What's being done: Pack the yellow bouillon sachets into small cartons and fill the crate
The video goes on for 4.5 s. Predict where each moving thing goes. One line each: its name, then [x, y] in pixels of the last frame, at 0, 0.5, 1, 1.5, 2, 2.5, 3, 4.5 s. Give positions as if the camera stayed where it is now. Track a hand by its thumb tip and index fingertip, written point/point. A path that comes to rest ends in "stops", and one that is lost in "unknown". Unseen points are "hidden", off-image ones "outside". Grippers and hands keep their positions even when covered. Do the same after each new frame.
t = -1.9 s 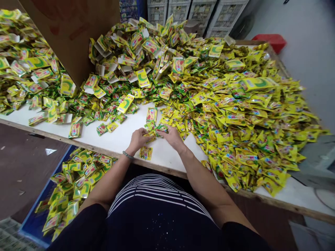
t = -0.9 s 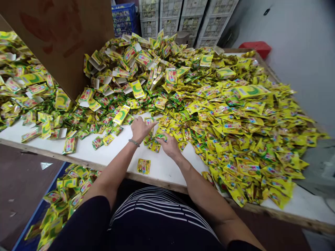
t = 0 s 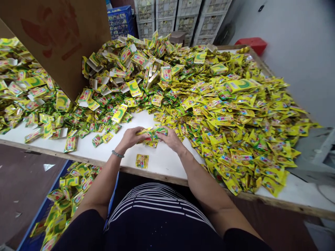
small yellow carton: [145, 134] [151, 137] [150, 139] [151, 139] [148, 137] [147, 138] [147, 138] [145, 143]
left hand: [147, 136]/[144, 132] [153, 136]/[151, 137] [154, 139]/[152, 137] [155, 138]/[152, 134] [152, 134]/[148, 130] [151, 135]/[146, 128] [150, 134]/[147, 129] [148, 134]/[144, 130]
right hand: [156, 132]/[157, 129] [158, 130]/[159, 128] [155, 130]/[159, 130] [155, 130]/[155, 132] [155, 129]/[152, 129] [148, 134]/[149, 133] [151, 133]/[150, 134] [149, 136]/[145, 131]

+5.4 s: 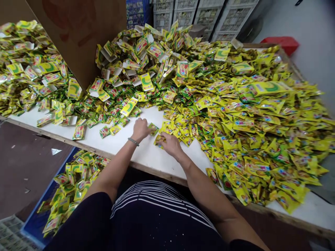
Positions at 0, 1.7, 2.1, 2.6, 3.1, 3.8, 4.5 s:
small yellow carton: [129, 107] [151, 124] [159, 135] [161, 137] [155, 134] [153, 132] [153, 137]
green and yellow sachet bunch: [153, 129] [170, 124] [170, 126] [169, 128] [160, 128] hidden hidden
left hand: [154, 129]/[147, 126] [154, 128]/[150, 124] [160, 133]/[159, 133] [163, 140]/[162, 136] [160, 135]/[159, 131] [155, 127]/[151, 120] [156, 130]/[150, 125]
right hand: [158, 141]/[159, 138] [169, 124]/[169, 124] [167, 126]/[168, 127] [165, 129]/[168, 130] [164, 128]/[164, 129] [162, 127]/[161, 125] [158, 130]/[157, 132]

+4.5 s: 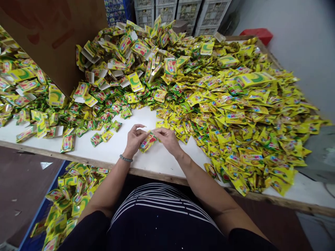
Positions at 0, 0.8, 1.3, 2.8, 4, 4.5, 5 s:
green sachet: [96, 139] [96, 139] [96, 139] [96, 139] [96, 139] [107, 145] [141, 144]
yellow-green sachet: [107, 136] [107, 136] [107, 136] [106, 137] [146, 141] hidden hidden
left hand: [150, 133]/[144, 127] [149, 132]/[146, 129] [149, 132]/[146, 128] [102, 141]/[99, 141] [150, 143]/[147, 141] [109, 143]/[103, 138] [144, 134]/[140, 137]
right hand: [152, 132]/[152, 134] [156, 130]/[155, 132] [155, 131]/[153, 133] [155, 133]/[155, 127] [148, 138]/[150, 135] [149, 137]/[150, 135] [153, 137]/[154, 131]

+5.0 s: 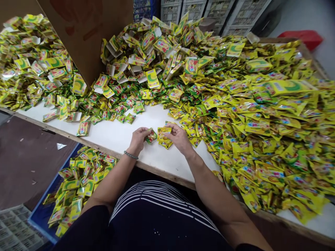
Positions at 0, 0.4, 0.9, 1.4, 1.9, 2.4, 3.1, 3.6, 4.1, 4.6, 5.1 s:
small yellow carton: hidden hidden hidden hidden hidden [152, 121] [155, 126] [153, 127] [157, 144] [161, 143] [162, 144]
green sachet: [151, 137] [162, 135] [166, 126] [183, 115] [187, 105] [176, 121] [183, 125] [180, 126] [173, 127] [179, 131] [180, 128]
yellow bouillon sachet: [164, 131] [164, 132] [168, 129] [180, 125] [180, 123] [175, 125] [180, 124] [177, 126] [172, 126] [174, 131] [174, 128]
left hand: [154, 129]/[149, 132] [161, 130]/[159, 132] [164, 128]/[155, 127] [161, 89]/[157, 84] [174, 71]/[175, 59] [149, 112]/[148, 111] [150, 134]/[158, 122] [157, 135]/[152, 120] [164, 140]/[157, 134] [166, 141]/[164, 133] [169, 143]/[165, 138]
right hand: [163, 134]/[164, 128] [163, 134]/[165, 128] [165, 127]/[170, 124] [174, 121]/[174, 122] [175, 121]/[173, 122] [169, 125]/[171, 124] [173, 123]/[177, 121] [170, 126]/[171, 126] [168, 127]/[171, 127] [170, 133]/[169, 130] [166, 129]/[169, 126]

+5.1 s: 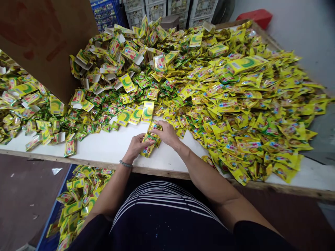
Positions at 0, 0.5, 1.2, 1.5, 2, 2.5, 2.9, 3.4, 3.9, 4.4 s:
small yellow carton: [149, 144] [147, 145] [145, 146] [142, 142] [144, 142] [145, 143] [145, 144] [142, 144] [114, 164] hidden
left hand: [154, 142]/[152, 138] [151, 140]/[149, 138] [148, 141]/[147, 136] [141, 135]/[137, 130] [143, 136]/[139, 131] [142, 135]/[139, 132] [143, 136]/[142, 132] [140, 136]/[139, 133] [122, 158]/[121, 153] [86, 111]/[83, 115]
right hand: [150, 129]/[153, 126] [148, 131]/[151, 132] [146, 135]/[146, 140] [144, 135]/[144, 133] [144, 136]/[143, 130] [144, 133]/[143, 132] [147, 131]/[147, 135] [146, 134]/[140, 134] [144, 137]/[141, 129] [154, 122]/[154, 117]

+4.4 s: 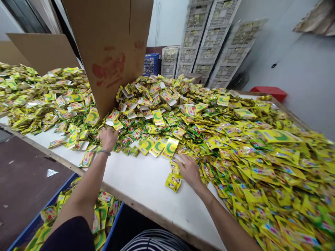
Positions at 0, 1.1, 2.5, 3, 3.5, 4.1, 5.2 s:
bunch of yellow cartons: [154, 101] [154, 101] hidden [161, 108] [159, 127] [153, 142] [153, 142]
small yellow carton: hidden hidden hidden hidden hidden [163, 173] [173, 165]
left hand: [118, 129]/[113, 130] [134, 105]/[127, 110] unknown
right hand: [178, 159]/[177, 153] [172, 114]/[174, 116] unknown

